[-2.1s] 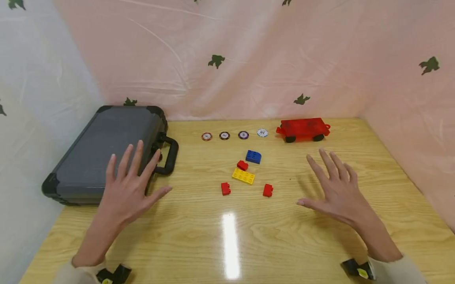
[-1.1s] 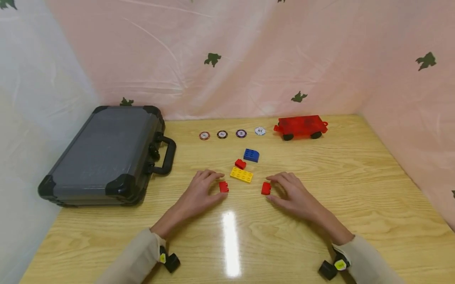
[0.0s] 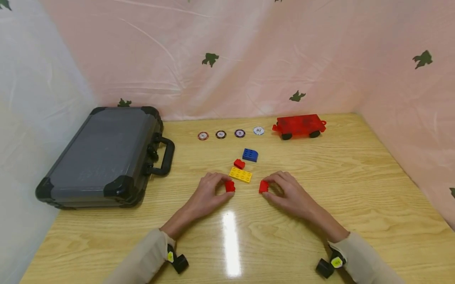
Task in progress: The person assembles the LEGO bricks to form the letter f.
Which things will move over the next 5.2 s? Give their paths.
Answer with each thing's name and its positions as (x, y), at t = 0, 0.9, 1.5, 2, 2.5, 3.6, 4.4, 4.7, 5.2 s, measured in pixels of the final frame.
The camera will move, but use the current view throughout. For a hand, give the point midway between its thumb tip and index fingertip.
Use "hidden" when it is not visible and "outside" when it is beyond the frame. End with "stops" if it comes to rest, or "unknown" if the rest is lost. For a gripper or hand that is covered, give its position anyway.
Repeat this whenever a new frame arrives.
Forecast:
small red brick: (264, 187) (259, 187) (246, 187) (237, 186) stops
right hand: (264, 188) (260, 188) (246, 188) (238, 188) (235, 188) stops

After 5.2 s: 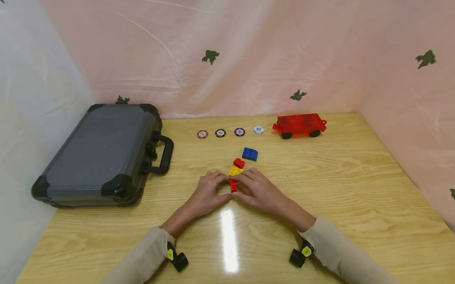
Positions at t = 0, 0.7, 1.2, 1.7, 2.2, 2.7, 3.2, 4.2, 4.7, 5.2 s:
flat yellow brick: (236, 171) (240, 173) (240, 172) (242, 170) (238, 180) stops
right hand: (232, 187) (244, 177) (244, 175) (247, 173) (242, 182) (242, 185) (242, 185) (241, 185) (243, 166) (239, 163)

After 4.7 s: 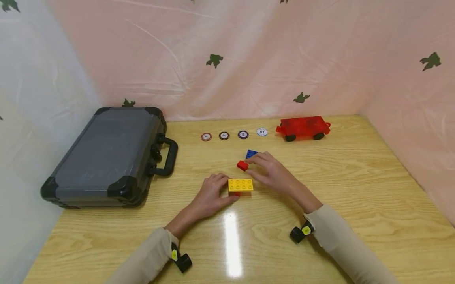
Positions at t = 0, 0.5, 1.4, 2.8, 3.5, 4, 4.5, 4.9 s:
small red brick: (242, 166) (242, 165) (243, 166) (242, 179) (238, 182) stops
right hand: (247, 168) (243, 165) (243, 167) (240, 181) stops

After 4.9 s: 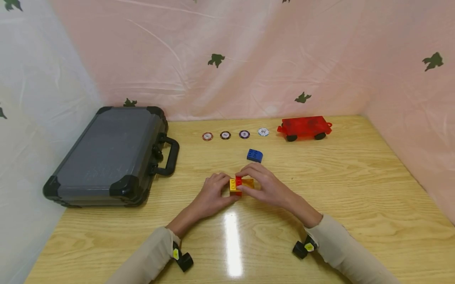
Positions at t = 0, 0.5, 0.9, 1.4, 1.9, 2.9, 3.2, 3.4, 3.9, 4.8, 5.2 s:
right hand: (238, 183) (239, 183) (239, 184) (239, 184) (239, 183) (258, 155) (259, 155) (258, 155) (257, 156) (257, 158) (255, 162)

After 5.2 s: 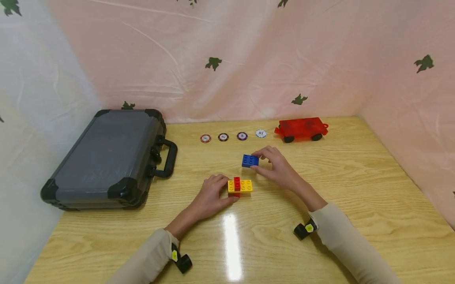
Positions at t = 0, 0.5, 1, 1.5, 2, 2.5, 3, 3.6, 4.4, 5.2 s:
blue curved brick: (250, 161) (247, 166) (243, 171) (243, 177) stops
right hand: (253, 163) (250, 167) (247, 173) (247, 178) (247, 180) (246, 181) (246, 181) (246, 181) (251, 186) (251, 188)

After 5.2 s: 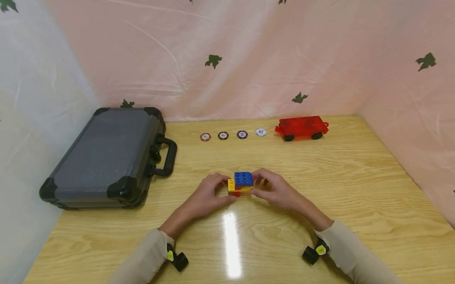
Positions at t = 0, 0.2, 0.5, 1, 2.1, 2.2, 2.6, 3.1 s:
small red brick: (237, 196) (237, 195) (237, 195) (237, 194) (238, 183) stops
small red brick: (237, 193) (237, 194) (237, 194) (237, 191) (237, 176) stops
flat yellow brick: (240, 189) (240, 188) (240, 188) (240, 186) (240, 170) (240, 170) (239, 167) (239, 166)
small red brick: (238, 188) (238, 187) (238, 187) (238, 184) (237, 166) (237, 166) (236, 163) (236, 162)
blue curved brick: (244, 179) (244, 179) (244, 178) (244, 175) (242, 159) stops
left hand: (235, 190) (230, 187) (229, 186) (230, 185) (233, 171) (232, 171) stops
right hand: (251, 187) (251, 187) (251, 187) (251, 185) (248, 170) stops

